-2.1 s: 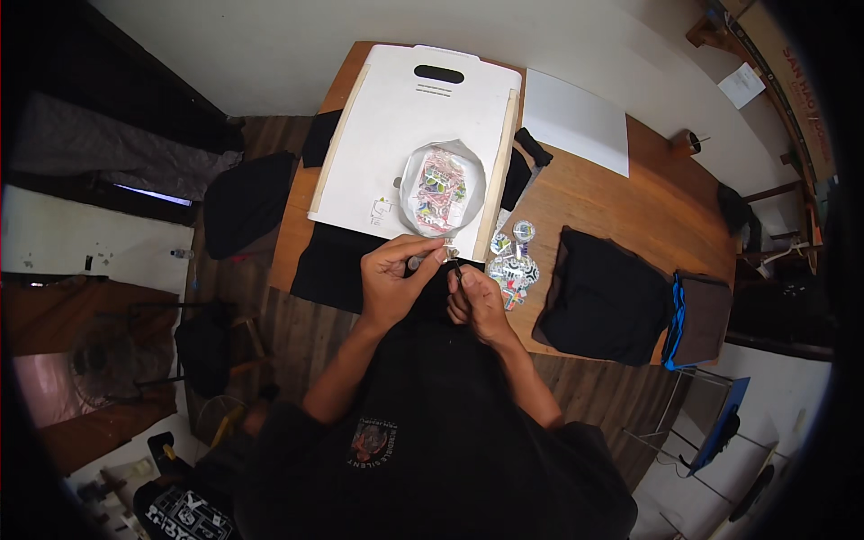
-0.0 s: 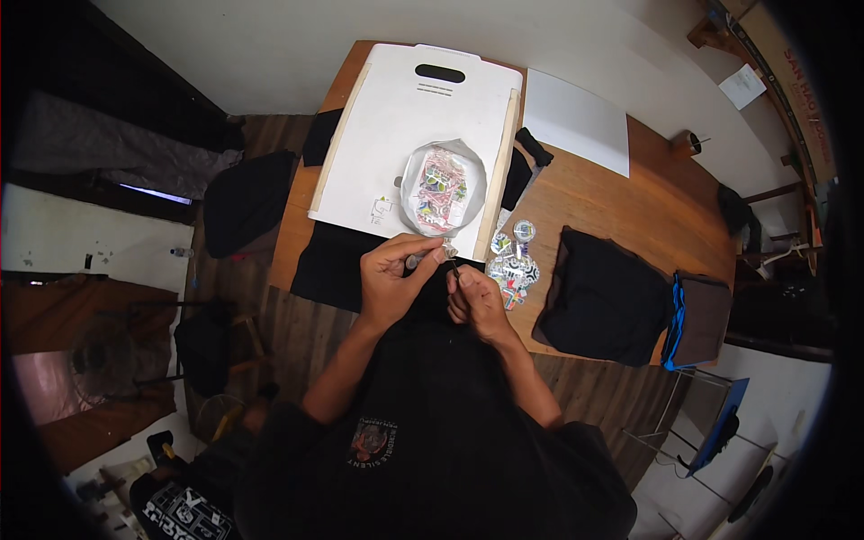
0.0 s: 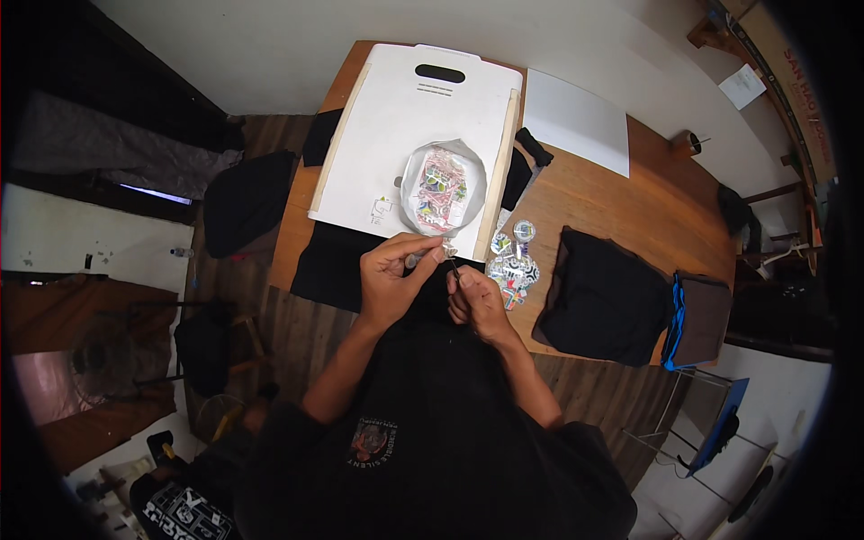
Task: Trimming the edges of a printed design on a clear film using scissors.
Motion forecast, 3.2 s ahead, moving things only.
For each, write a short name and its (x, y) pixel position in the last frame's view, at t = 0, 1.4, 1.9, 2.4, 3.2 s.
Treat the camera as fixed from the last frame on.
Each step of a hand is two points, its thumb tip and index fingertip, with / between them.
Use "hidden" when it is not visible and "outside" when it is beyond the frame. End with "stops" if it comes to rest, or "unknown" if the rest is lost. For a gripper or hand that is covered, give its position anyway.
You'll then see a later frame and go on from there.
small black scissors: (456, 275) (474, 268) (467, 265) (464, 263) hidden
clear film with printed design: (437, 251) (445, 223) stops
left hand: (430, 250)/(434, 232) (439, 232)/(440, 207) unknown
right hand: (461, 272)/(447, 289) (475, 265)/(454, 266) (471, 266)/(450, 273) (467, 267)/(448, 275) unknown

